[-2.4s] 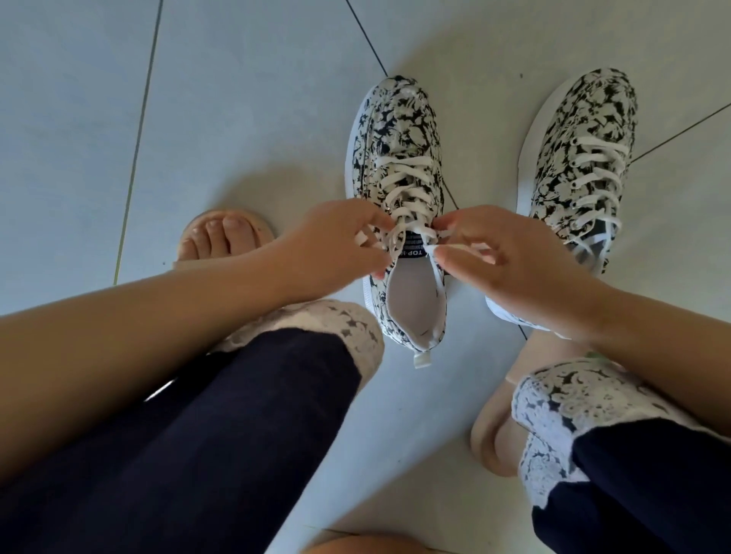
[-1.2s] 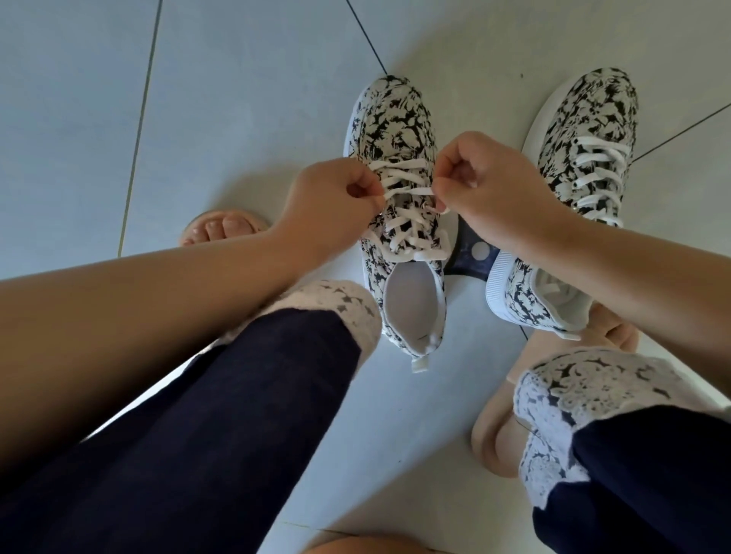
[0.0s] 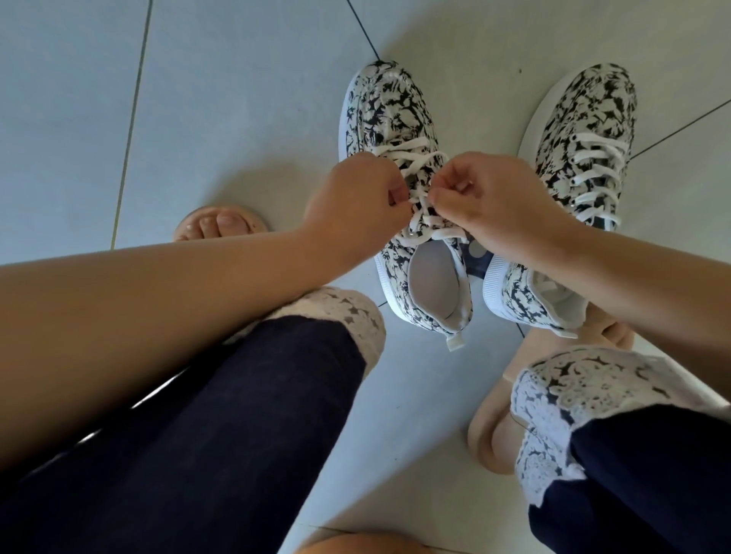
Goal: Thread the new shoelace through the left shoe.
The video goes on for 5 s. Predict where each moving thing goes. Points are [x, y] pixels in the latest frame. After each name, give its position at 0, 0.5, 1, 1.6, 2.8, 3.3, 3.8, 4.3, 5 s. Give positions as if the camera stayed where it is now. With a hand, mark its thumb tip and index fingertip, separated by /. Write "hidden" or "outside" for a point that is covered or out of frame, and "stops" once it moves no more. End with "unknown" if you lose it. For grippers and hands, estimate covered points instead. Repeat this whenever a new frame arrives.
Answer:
black-and-white floral sneaker: [403, 196] [404, 196] [401, 199] [403, 197] [399, 205] [401, 206] [401, 205] [404, 204] [406, 276]
white shoelace: [418, 194] [416, 196] [410, 199] [416, 198] [408, 215] [410, 207] [409, 212] [418, 214] [413, 280]
left hand: [407, 191]/[406, 195] [404, 207]/[395, 211] [376, 227]/[376, 220] [427, 207]/[414, 213] [361, 231]/[374, 228] [411, 252]/[393, 230] [399, 258]/[386, 224] [417, 266]/[426, 237] [424, 323]/[423, 313]
right hand: [429, 191]/[428, 199] [442, 189]/[444, 191] [449, 185]/[432, 181] [429, 221]/[430, 224] [485, 195]/[470, 206] [426, 274]/[431, 238] [416, 233]/[418, 239] [432, 277]/[445, 265] [429, 318]/[462, 301]

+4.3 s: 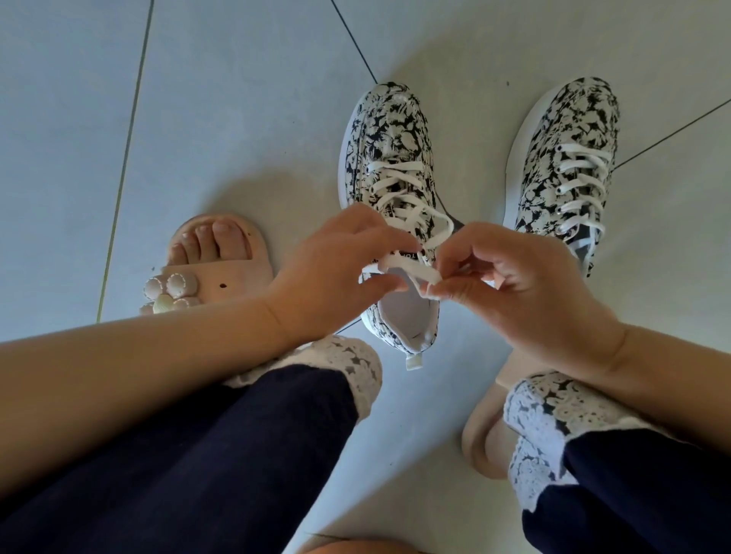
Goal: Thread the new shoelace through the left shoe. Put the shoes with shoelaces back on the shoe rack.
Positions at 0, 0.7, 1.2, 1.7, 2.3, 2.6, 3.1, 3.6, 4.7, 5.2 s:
black-and-white floral sneaker: [393, 212] [397, 283] [397, 273] [401, 272] [385, 193] [387, 202] stops
white shoelace: [408, 223] [403, 286] [405, 275] [406, 270] [391, 195] [395, 205] [393, 218] [395, 212] [395, 214] [396, 205]
left hand: [407, 273]/[416, 245] [414, 328]/[413, 319] [398, 307]/[397, 306] [410, 312]/[387, 315] [380, 229]/[381, 232] [392, 235]/[389, 242] [389, 264]/[395, 251] [401, 252]/[409, 232] [381, 293]/[394, 275] [388, 262]/[361, 216]
right hand: [421, 284]/[433, 272] [420, 323]/[452, 307] [433, 282]/[456, 311] [401, 304]/[436, 295] [406, 229]/[423, 244] [407, 249]/[419, 263] [394, 310]/[389, 255] [387, 284]/[363, 259] [407, 294]/[394, 266] [451, 261]/[452, 253]

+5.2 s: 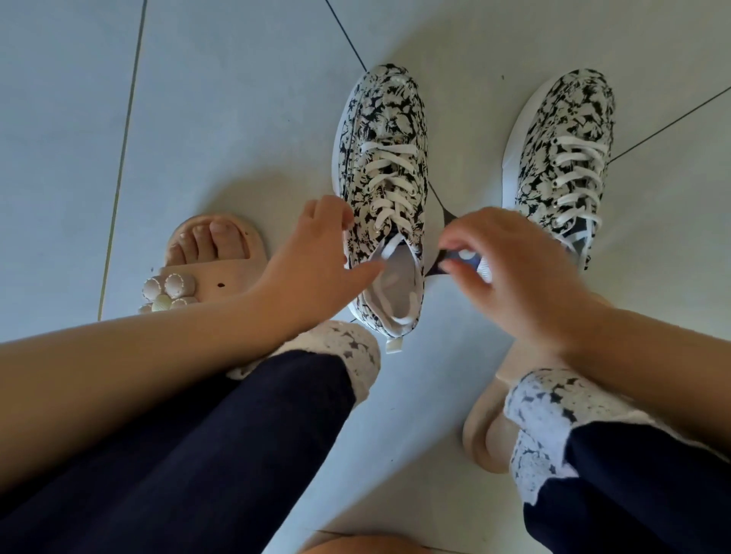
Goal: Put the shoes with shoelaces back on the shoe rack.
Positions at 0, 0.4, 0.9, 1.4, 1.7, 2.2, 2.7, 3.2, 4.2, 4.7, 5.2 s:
black-and-white floral sneaker: [384, 199] [393, 192] [411, 163] [415, 162] [417, 162] [440, 162] outside hidden hidden hidden hidden
black-and-white floral sneaker: [554, 192] [549, 196] [506, 163] [514, 159] [510, 160] [533, 148] hidden hidden hidden hidden hidden
white shoelace: [392, 201] [401, 192] [422, 161] [428, 161] [428, 159] [458, 138] hidden hidden hidden hidden hidden
left hand: [385, 258]/[358, 213] [392, 237]/[368, 155] [426, 209]/[393, 134] [423, 229]/[398, 148] [424, 229]/[401, 151] [430, 216]/[421, 139] unknown
right hand: [448, 257]/[448, 248] [526, 228]/[560, 171] [497, 203]/[536, 128] [453, 214]/[479, 236] [451, 220]/[490, 210] [504, 200]/[522, 206] outside unknown

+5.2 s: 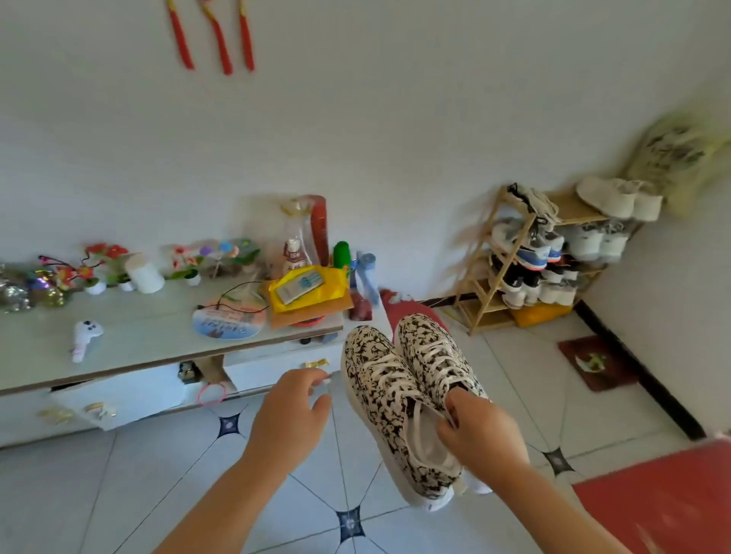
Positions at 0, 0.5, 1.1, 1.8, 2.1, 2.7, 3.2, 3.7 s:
black-and-white floral sneaker: [395, 411] [549, 353] [646, 320] [659, 254] [636, 219] [588, 184] [575, 195] [572, 196]
black-and-white floral sneaker: [445, 383] [603, 352] [698, 324] [697, 250] [667, 212] [609, 177] [593, 187] [591, 189]
white shoelace: [399, 386] [557, 335] [654, 307] [662, 243] [638, 210] [587, 177] [572, 189] [569, 190]
left hand: [325, 387]/[325, 366] [464, 294]/[469, 297] [558, 256]/[561, 260] [609, 225]/[609, 227] [595, 198]/[597, 201] [572, 181]/[572, 183] stops
right hand: [440, 409]/[455, 421] [593, 367]/[607, 379] [686, 337]/[705, 342] [693, 261]/[705, 261] [665, 223]/[675, 222] [607, 187]/[619, 182] [592, 198]/[598, 196] [586, 199]/[592, 197]

